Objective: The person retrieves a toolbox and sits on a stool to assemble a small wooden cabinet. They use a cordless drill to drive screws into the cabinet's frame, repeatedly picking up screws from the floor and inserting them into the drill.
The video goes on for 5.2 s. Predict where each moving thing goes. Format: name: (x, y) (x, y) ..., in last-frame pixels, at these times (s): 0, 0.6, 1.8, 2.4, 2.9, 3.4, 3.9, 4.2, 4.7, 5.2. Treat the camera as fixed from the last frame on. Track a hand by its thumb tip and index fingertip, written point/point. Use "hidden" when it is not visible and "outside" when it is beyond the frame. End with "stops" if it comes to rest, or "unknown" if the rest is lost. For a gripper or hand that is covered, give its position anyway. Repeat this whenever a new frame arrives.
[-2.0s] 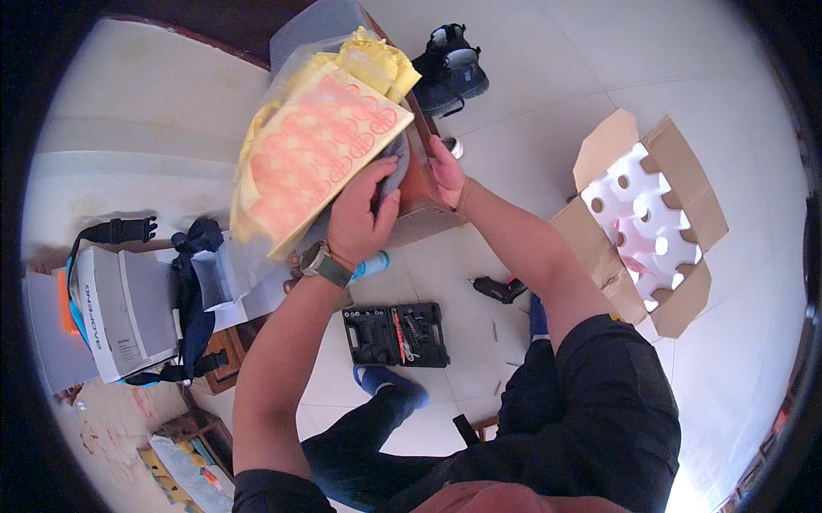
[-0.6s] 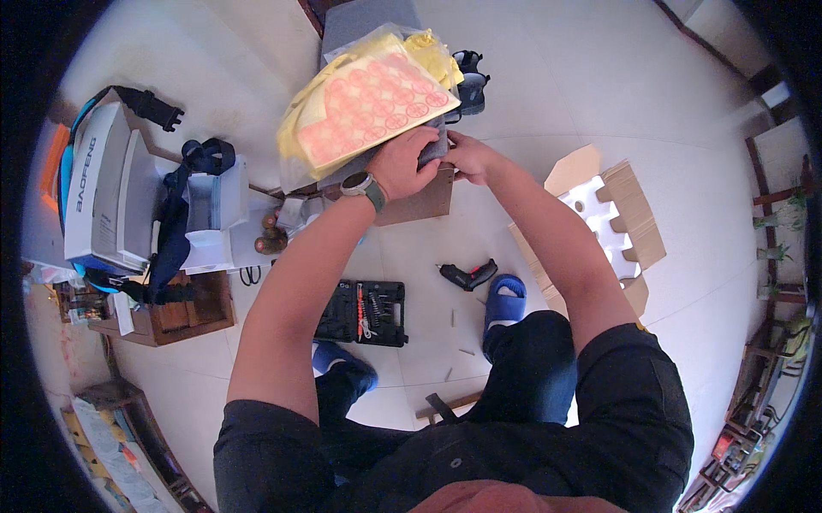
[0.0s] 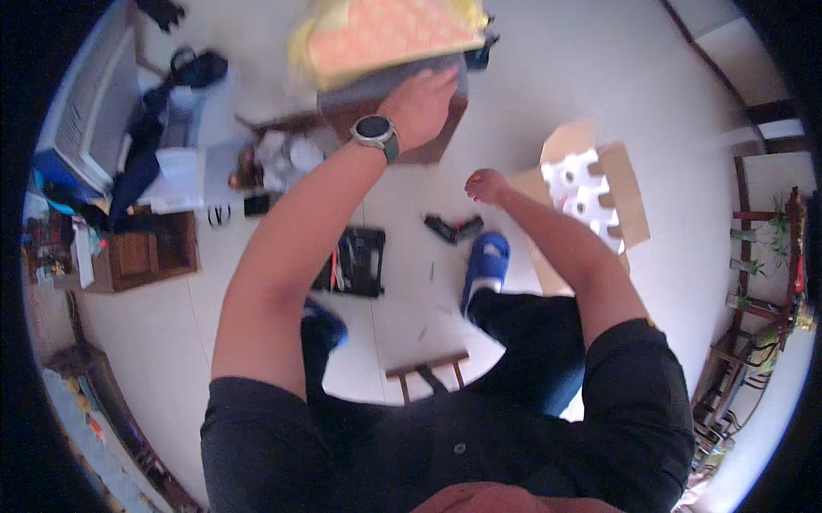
black and red cordless drill: (451, 230) (443, 229) (454, 151) (448, 150) (448, 150) (447, 146) (448, 146) (443, 161) (443, 247) (433, 242)
left hand: (443, 107)/(450, 93) (423, 343)/(412, 340) (424, 98)/(436, 67) (425, 100)/(440, 67) unknown
right hand: (467, 187)/(467, 190) (464, 248)/(464, 223) (437, 173)/(449, 171) (435, 172)/(450, 167) (435, 173)/(450, 169) (430, 173)/(450, 167) (437, 174)/(454, 163) (434, 188)/(450, 175) (444, 269)/(453, 256) (446, 263)/(447, 245)

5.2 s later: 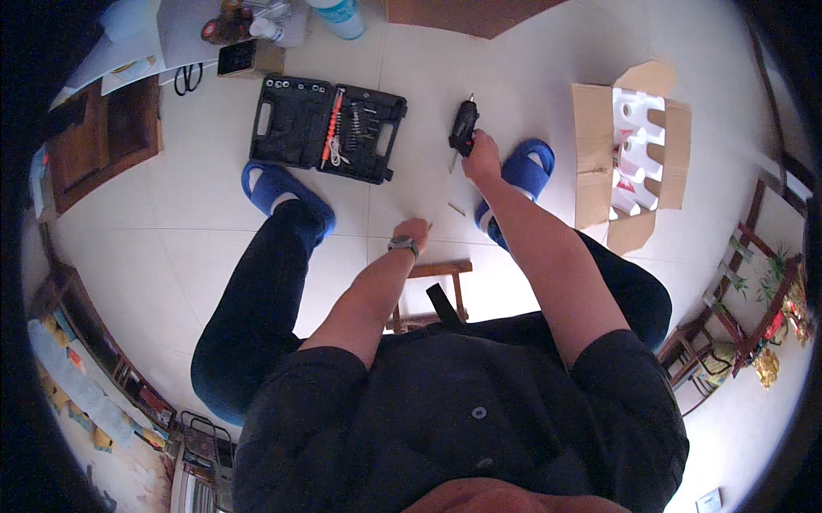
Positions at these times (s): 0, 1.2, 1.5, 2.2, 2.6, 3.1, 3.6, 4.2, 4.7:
black and red cordless drill: (464, 127) (474, 135) (474, 135) (474, 135) (469, 130) (469, 118) (473, 13) outside outside
small wooden folding stool: (432, 290) (411, 279) (399, 265) (388, 257) stops
long metal screw: (453, 163) (436, 159) (432, 159) (401, 181) (356, 125) (362, 117) hidden hidden hidden
long metal screw: (429, 227) (387, 192) (387, 192) (387, 192) (387, 192) (387, 192) (387, 192) hidden hidden
left hand: (427, 231)/(421, 230) (405, 325)/(392, 326) (377, 294)/(365, 292) (410, 158)/(406, 169) (366, 139)/(361, 141) (367, 140)/(361, 145) outside outside outside
right hand: (471, 155)/(476, 134) (439, 175)/(446, 178) (420, 172)/(421, 174) (403, 167)/(411, 168) (444, 164)/(476, 149) (453, 140)/(475, 132) (445, 42)/(452, 43) (422, 17)/(447, 14) (411, 17)/(438, 15)

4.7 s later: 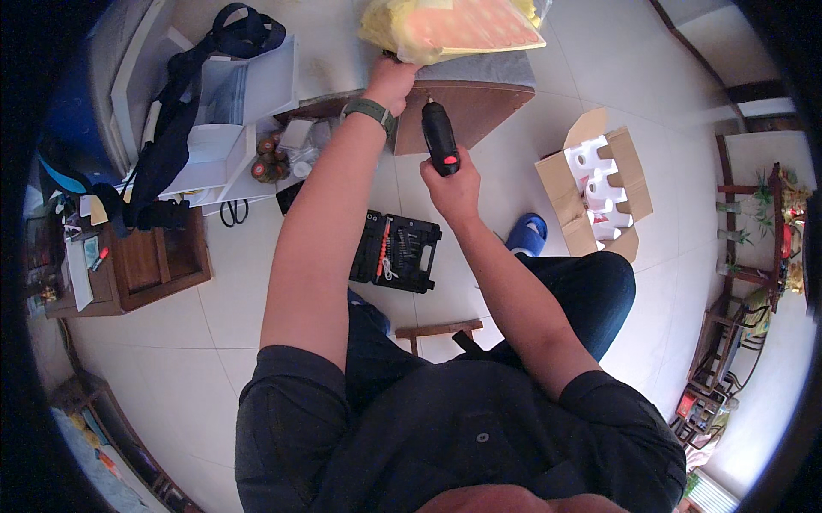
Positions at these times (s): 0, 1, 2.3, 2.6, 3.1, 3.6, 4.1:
right hand: (427, 162)/(440, 154) (410, 164)/(439, 143) stops

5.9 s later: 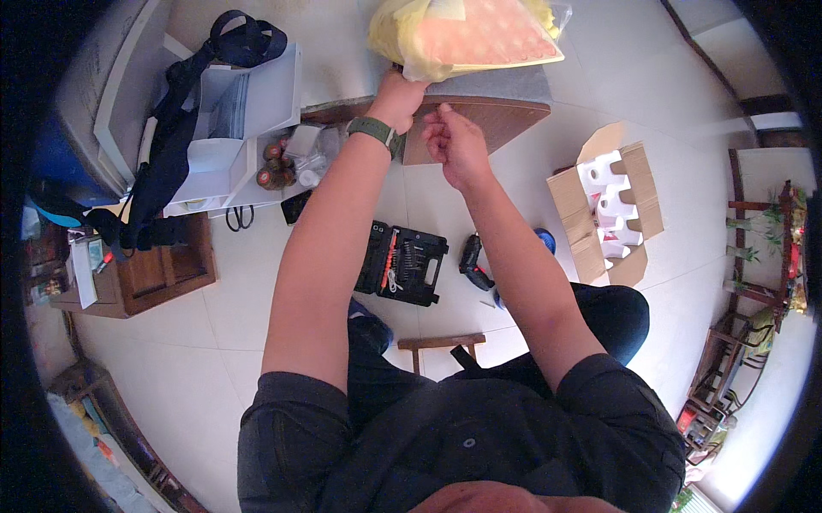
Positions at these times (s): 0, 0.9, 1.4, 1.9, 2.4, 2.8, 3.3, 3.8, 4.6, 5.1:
metal screw: (439, 110) (487, 242) hidden hidden hidden hidden hidden hidden hidden hidden
left hand: (435, 71)/(430, 67) (429, 87)/(421, 75) (387, 124)/(398, 131) (438, 136)/(443, 138) (423, 85)/(408, 79) (434, 82)/(427, 67) (436, 79)/(424, 64) (432, 77)/(435, 76) stops
right hand: (442, 111)/(431, 122) (483, 247)/(484, 253) (487, 193)/(482, 193) (437, 147)/(427, 158) (437, 134)/(429, 145) (435, 126)/(425, 135) (437, 129)/(433, 140) (444, 126)/(433, 130) (443, 119)/(437, 122) (440, 116)/(437, 122)

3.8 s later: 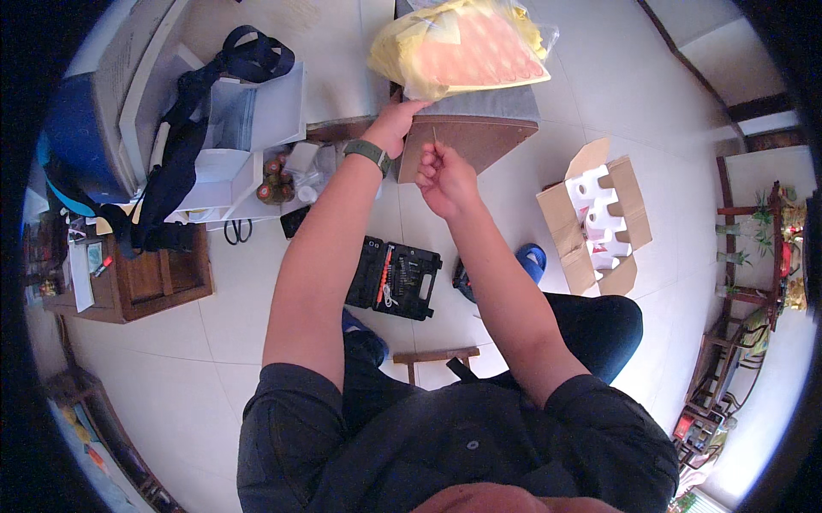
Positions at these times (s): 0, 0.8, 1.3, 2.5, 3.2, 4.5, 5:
black and red cordless drill: (462, 281) (462, 281) (462, 281) (468, 276) (458, 222) (451, 197) (445, 197)
right hand: (437, 144)/(427, 148) (436, 137)/(430, 140) (433, 135)/(430, 140) (464, 276)/(472, 271) (445, 250)/(457, 240) (431, 226)/(448, 221) (427, 227)/(442, 222)

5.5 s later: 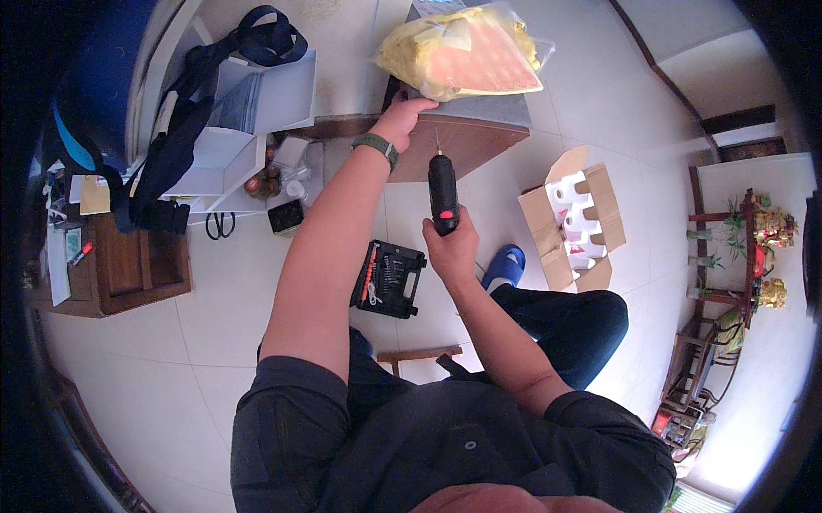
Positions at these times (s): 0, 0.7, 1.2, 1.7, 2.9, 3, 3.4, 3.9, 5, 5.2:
left hand: (434, 102)/(431, 95) (428, 122)/(435, 95) (439, 112)/(428, 94) stops
right hand: (431, 223)/(446, 210) (429, 221)/(443, 216) (425, 216)/(440, 216) (421, 214)/(441, 209) (419, 213)/(434, 218) (419, 212)/(434, 217) (419, 212)/(434, 214) (420, 209)/(434, 213) stops

